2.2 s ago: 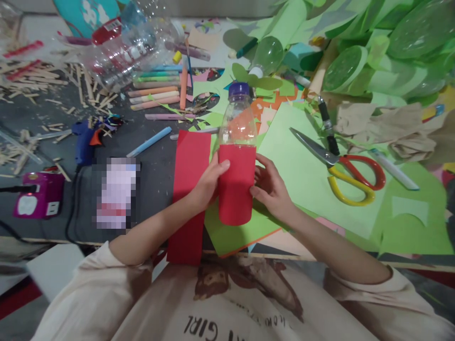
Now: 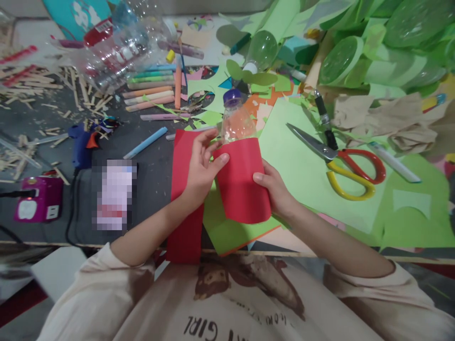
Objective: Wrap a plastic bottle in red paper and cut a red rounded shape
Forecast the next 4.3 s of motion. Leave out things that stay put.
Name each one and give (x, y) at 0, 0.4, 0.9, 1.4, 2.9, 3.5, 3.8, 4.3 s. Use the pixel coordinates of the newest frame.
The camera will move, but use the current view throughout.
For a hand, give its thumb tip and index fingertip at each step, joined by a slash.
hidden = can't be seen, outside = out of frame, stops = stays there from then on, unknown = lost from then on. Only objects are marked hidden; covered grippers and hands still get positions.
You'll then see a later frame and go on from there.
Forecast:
clear plastic bottle with red paper sleeve and blue cap: (240, 164) (241, 173) (241, 176) (256, 158) (256, 162) (257, 160) (259, 164) (280, 181)
left hand: (226, 160)/(216, 134) (230, 167)/(213, 122) (234, 166)/(233, 141) (229, 170)/(238, 160) (232, 189)/(238, 157) (241, 190)/(251, 164) (244, 184)/(247, 163) (244, 185)/(265, 175)
right hand: (248, 172)/(240, 160) (256, 175)/(236, 164) (249, 173)/(236, 174) (263, 156)/(245, 164) (258, 168)/(249, 160) (262, 169)/(249, 160) (266, 170)/(248, 164) (283, 157)/(247, 190)

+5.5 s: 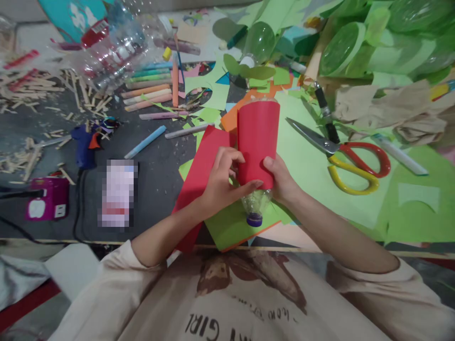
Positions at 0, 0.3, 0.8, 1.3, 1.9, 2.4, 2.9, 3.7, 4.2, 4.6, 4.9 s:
clear plastic bottle with red paper sleeve and blue cap: (257, 159) (256, 159) (263, 160) (268, 156) (268, 155) (267, 154) (271, 150) (276, 146) (276, 147) (273, 151) (270, 154)
blue hot glue gun: (85, 141) (85, 141) (85, 141) (85, 141) (85, 141) (82, 135) (110, 102) (204, 147) (207, 148) (201, 142) (194, 135)
left hand: (264, 186)/(244, 167) (262, 185)/(245, 168) (245, 169)/(241, 161) (233, 164)/(234, 152) (216, 148)/(221, 141) (108, 148)/(86, 151) (159, 139)/(121, 108) (195, 160)/(195, 144) (194, 160)/(191, 152) (191, 155)/(190, 144) (188, 151)/(185, 140)
right hand: (261, 155)/(250, 150) (258, 156)/(248, 153) (265, 156)/(253, 155) (276, 149)/(254, 153) (276, 149)/(257, 151) (276, 149)/(257, 149) (279, 142)/(261, 142) (287, 136)/(268, 136) (286, 136)/(267, 136) (280, 143)/(262, 146) (279, 147)/(259, 149)

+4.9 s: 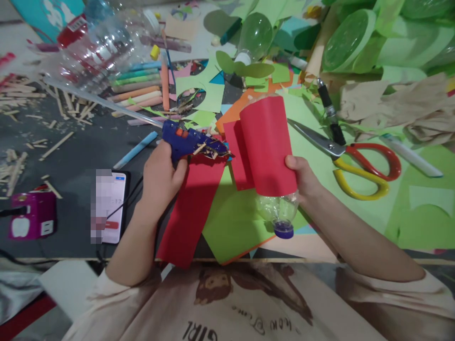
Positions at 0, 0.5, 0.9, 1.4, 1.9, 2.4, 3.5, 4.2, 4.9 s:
clear plastic bottle with red paper sleeve and blue cap: (271, 162) (267, 167) (264, 171) (271, 162) (277, 156) (275, 158) (271, 167) (278, 161) (270, 153)
blue hot glue gun: (188, 141) (173, 133) (163, 129) (162, 131) (195, 152) (190, 146) (165, 130) (58, 147) (64, 156)
left hand: (182, 158)/(179, 146) (172, 153)/(169, 136) (167, 149)/(161, 131) (180, 154)/(160, 132) (189, 167)/(184, 149) (185, 163)/(179, 147) (172, 151)/(161, 131) (93, 142)/(77, 109) (196, 135)/(229, 136)
right hand: (282, 156)/(259, 155) (278, 164)/(255, 160) (279, 170)/(254, 161) (282, 157)/(261, 154) (291, 149)/(268, 145) (289, 153)/(266, 151) (281, 166)/(262, 157) (292, 152)/(267, 148) (282, 143)/(261, 138)

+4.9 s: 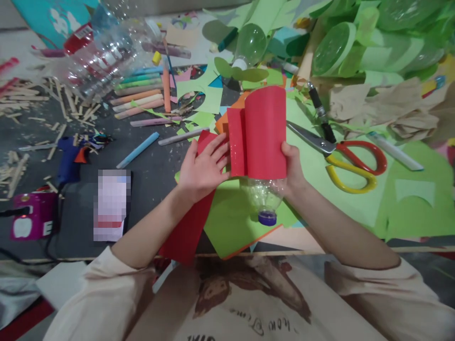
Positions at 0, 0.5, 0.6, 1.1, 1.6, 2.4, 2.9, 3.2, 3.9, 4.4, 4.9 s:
clear plastic bottle with red paper sleeve and blue cap: (266, 151) (263, 154) (263, 155) (264, 154) (270, 149) (261, 152) (258, 162) (255, 166) (254, 173) (258, 176) (260, 166)
left hand: (197, 135)/(227, 136) (194, 142)/(227, 136) (195, 142)/(228, 137) (210, 169)/(234, 141) (209, 174)/(237, 153) (238, 200)/(256, 171) (242, 211)/(260, 175) (235, 197)/(247, 160) (221, 180)/(235, 153) (212, 171)/(220, 137) (252, 214)/(265, 189)
right hand: (277, 141)/(257, 137) (273, 148)/(251, 147) (273, 148)/(250, 146) (274, 145)/(250, 146) (288, 138)/(256, 139) (277, 135)/(247, 145) (273, 141)/(242, 158) (265, 148)/(239, 159) (265, 154)/(237, 168) (262, 157)/(237, 176) (267, 140)/(243, 160)

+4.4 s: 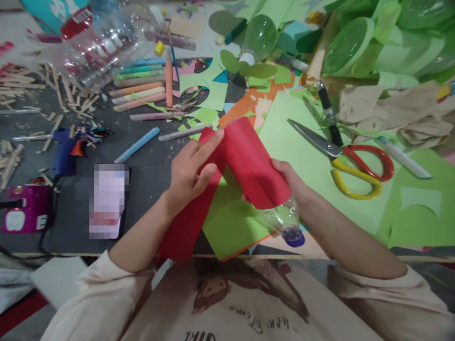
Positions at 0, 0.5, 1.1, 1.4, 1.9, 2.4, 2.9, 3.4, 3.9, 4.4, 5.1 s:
clear plastic bottle with red paper sleeve and blue cap: (262, 177) (264, 167) (265, 166) (268, 161) (267, 154) (257, 170) (293, 139) (298, 122) stops
red paper strip: (196, 204) (196, 204) (196, 204) (196, 204) (196, 204) (196, 204) (196, 204) (196, 204) (196, 204) (210, 200) (224, 211)
left hand: (215, 171)/(224, 134) (254, 217)/(269, 191) (194, 140)/(203, 139) (219, 152)/(212, 153) (240, 195)/(265, 171) (229, 180)/(241, 139) (180, 125)/(220, 129) (198, 133)/(195, 146) (186, 133)/(213, 129) (191, 137)/(213, 129) (196, 136)/(229, 137)
right hand: (268, 158)/(239, 176) (273, 140)/(247, 160) (273, 140)/(247, 156) (276, 138)/(250, 152) (282, 135)/(251, 146) (268, 153)/(245, 152) (305, 119)/(282, 129) (295, 112)/(296, 87) (226, 165)/(226, 143) (236, 154)/(240, 143) (245, 173)/(227, 156)

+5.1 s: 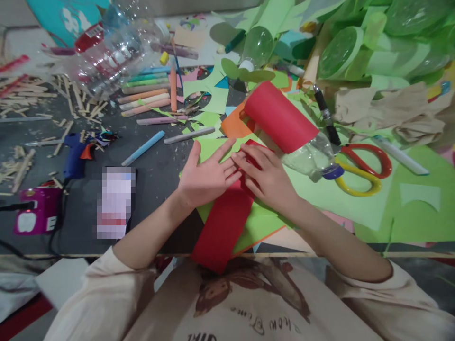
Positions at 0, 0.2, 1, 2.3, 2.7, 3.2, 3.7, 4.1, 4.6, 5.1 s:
red paper strip: (228, 208) (228, 208) (234, 203) (235, 166) (235, 155) stops
left hand: (200, 138)/(231, 138) (200, 139)/(232, 138) (230, 168)/(247, 159) (217, 145)/(214, 143) (221, 151)/(209, 132) (215, 150)/(208, 134) stops
right hand: (248, 173)/(230, 156) (249, 175)/(231, 165) (267, 154)/(267, 150) (260, 159)/(260, 149) (268, 150)/(270, 151) (264, 153)/(269, 157) stops

